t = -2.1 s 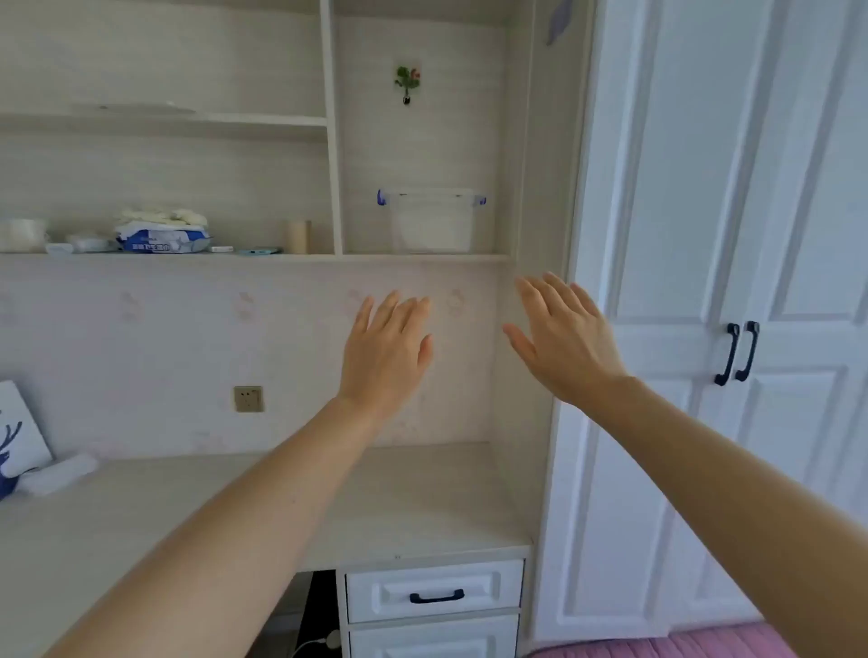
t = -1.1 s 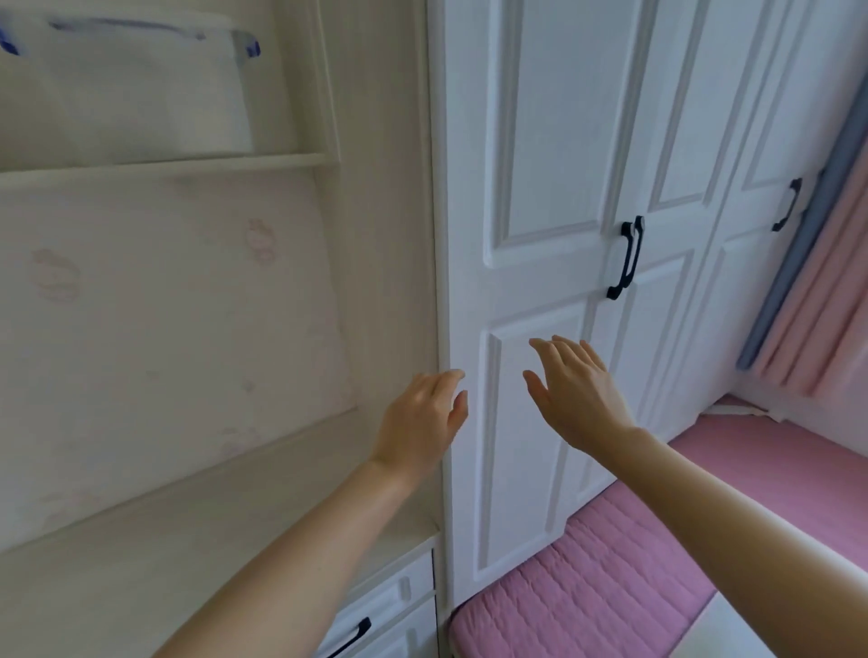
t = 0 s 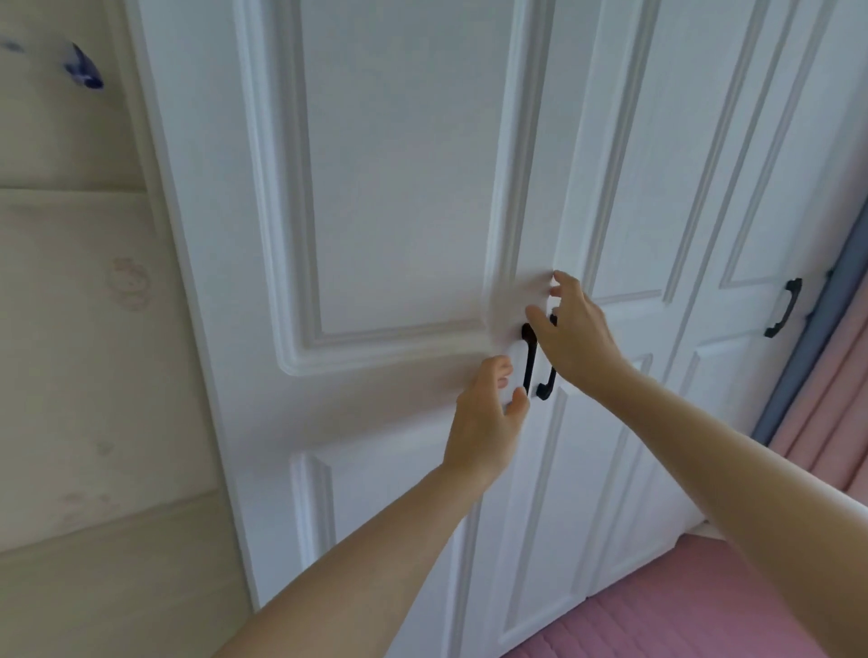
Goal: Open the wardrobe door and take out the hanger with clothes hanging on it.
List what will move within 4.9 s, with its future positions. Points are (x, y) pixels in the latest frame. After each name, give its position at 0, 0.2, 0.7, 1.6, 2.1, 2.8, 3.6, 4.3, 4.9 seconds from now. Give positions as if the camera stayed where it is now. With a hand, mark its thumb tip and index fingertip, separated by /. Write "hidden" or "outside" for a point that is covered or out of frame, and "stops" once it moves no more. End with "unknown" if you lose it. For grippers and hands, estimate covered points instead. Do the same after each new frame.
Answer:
white wardrobe door: (380, 346) (379, 344) (390, 354) (414, 464) (314, 613) (204, 548) (166, 516) outside outside
left hand: (519, 388)/(512, 360) (537, 383)/(528, 355) (553, 394)/(545, 369) (632, 592)/(632, 561) outside unknown
right hand: (531, 306)/(554, 273) (533, 286)/(545, 269) (563, 278)/(550, 276) (700, 395)/(685, 390) outside unknown

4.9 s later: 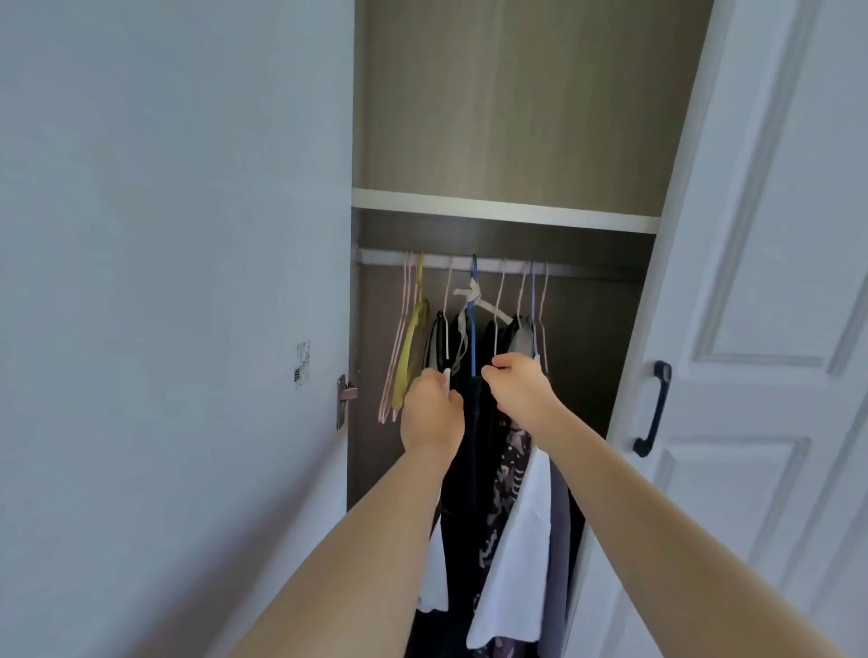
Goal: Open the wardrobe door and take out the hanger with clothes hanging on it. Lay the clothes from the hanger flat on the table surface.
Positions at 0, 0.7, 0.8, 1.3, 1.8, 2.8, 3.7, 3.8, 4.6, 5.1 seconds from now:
white lettered T-shirt on pink hanger: (434, 556) (434, 556) (453, 427) (440, 397) (441, 449) hidden hidden hidden hidden hidden
black garment on blue hanger: (464, 502) (464, 502) (459, 502) (460, 498) (474, 514) outside outside outside hidden hidden
left hand: (447, 392)/(448, 386) (444, 360)/(437, 350) (445, 355)/(439, 349) (440, 335)/(447, 343) (449, 354)/(456, 360) (452, 514)/(472, 515) unknown
right hand: (486, 370)/(484, 364) (476, 369)/(475, 362) (477, 372)/(478, 363) (476, 363)/(477, 356) (485, 380)/(482, 376) (570, 586)/(541, 570) unknown

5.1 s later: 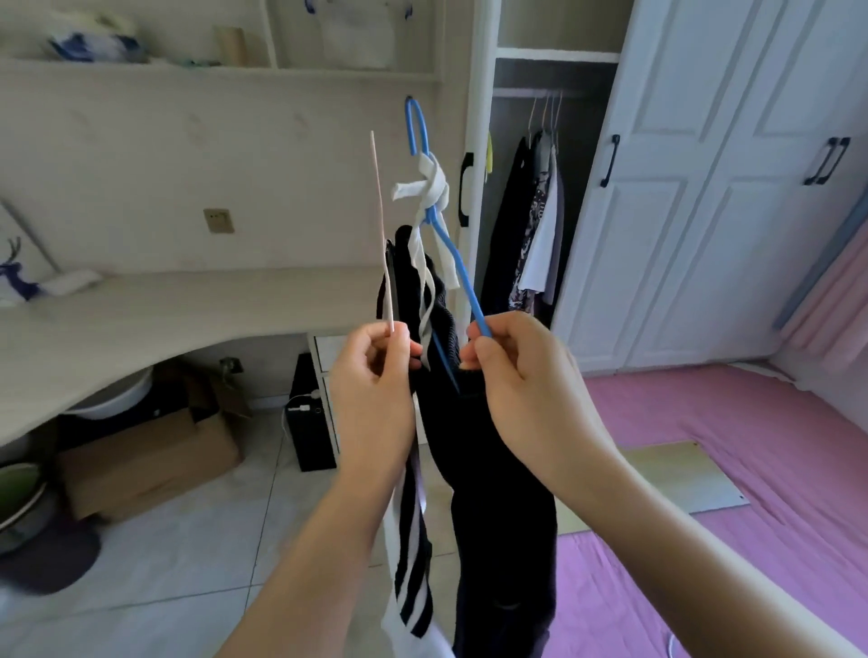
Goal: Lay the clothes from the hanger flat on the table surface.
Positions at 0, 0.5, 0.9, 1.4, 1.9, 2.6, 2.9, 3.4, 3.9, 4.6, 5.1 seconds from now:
white lettered T-shirt on pink hanger: (411, 522) (315, 596) (210, 594) (83, 501) outside (60, 345) (75, 302) (32, 286) outside outside outside
black garment on blue hanger: (499, 509) (398, 602) (255, 555) (147, 462) (66, 432) (115, 322) (137, 292) (100, 262) (10, 251) outside outside
left hand: (399, 325)/(413, 333) (250, 374)/(272, 385) (138, 374)/(143, 360) (19, 328)/(27, 350) outside (4, 260)/outside (20, 234)/(19, 246) outside outside outside outside
right hand: (486, 333)/(464, 331) (356, 365)/(339, 365) (239, 361)/(215, 364) (93, 365)/(67, 371) (5, 365)/outside (20, 281)/(42, 289) (44, 260)/(61, 256) (39, 229)/(66, 239) outside/(3, 229) outside outside

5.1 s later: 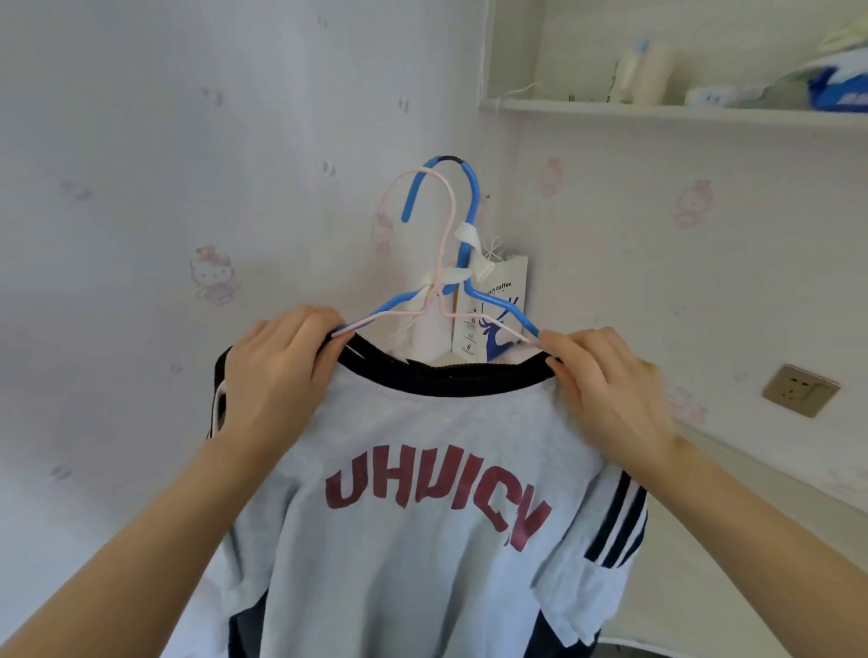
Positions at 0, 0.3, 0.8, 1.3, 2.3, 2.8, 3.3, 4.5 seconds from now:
white lettered T-shirt on pink hanger: (427, 529) (433, 489) (465, 399) (474, 418) (467, 452) (467, 458) (470, 455) (453, 506)
black garment on blue hanger: (549, 640) (554, 616) (288, 518) (609, 504) (303, 481) (299, 479) (554, 657) (554, 657)
left hand: (337, 323)/(334, 326) (354, 292)/(366, 280) (405, 261)/(417, 250) (430, 339)/(437, 332) (418, 382)/(424, 375) (426, 384)/(423, 373) (447, 401)/(442, 393) (509, 569)/(524, 555)
right hand: (563, 355)/(550, 327) (561, 335)/(530, 297) (550, 289)/(526, 257) (528, 362)/(509, 339) (506, 397)/(491, 376) (510, 395)/(501, 379) (512, 415)/(507, 394) (557, 639)/(575, 619)

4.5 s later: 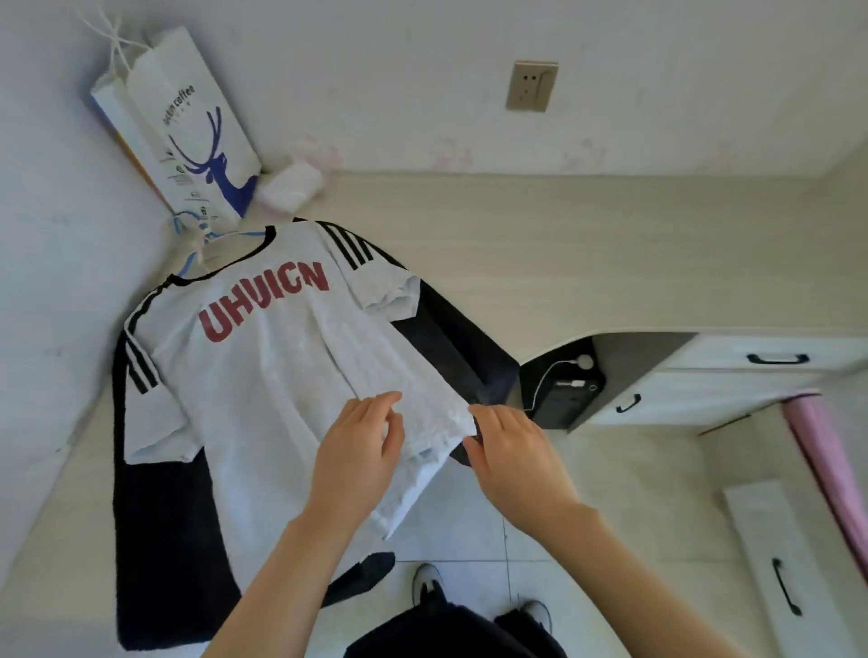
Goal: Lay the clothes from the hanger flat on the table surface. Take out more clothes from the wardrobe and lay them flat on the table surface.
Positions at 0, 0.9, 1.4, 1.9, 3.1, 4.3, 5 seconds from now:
left hand: (396, 417)/(400, 394) outside outside outside outside outside outside
right hand: (465, 435)/(468, 406) outside outside outside outside outside outside

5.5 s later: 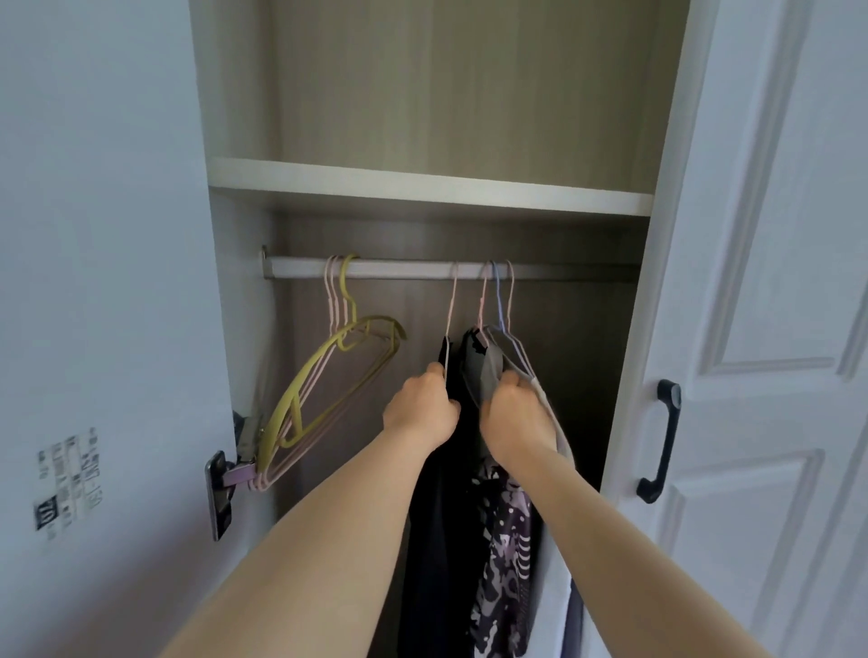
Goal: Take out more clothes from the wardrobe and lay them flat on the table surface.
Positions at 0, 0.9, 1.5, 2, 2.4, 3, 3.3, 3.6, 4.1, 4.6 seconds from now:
black garment on pink hanger: (441, 529) (431, 497) (436, 610) outside hidden hidden hidden hidden hidden hidden
gray and patterned garment on pink hanger: (502, 529) (487, 499) (490, 582) outside outside hidden hidden hidden hidden hidden
left hand: (450, 398)/(442, 378) (427, 362)/(435, 365) (432, 418)/(446, 425) (414, 572)/(432, 572) outside unknown
right hand: (489, 396)/(504, 385) (482, 355)/(486, 345) (485, 418)/(485, 410) (514, 578)/(505, 567) outside unknown

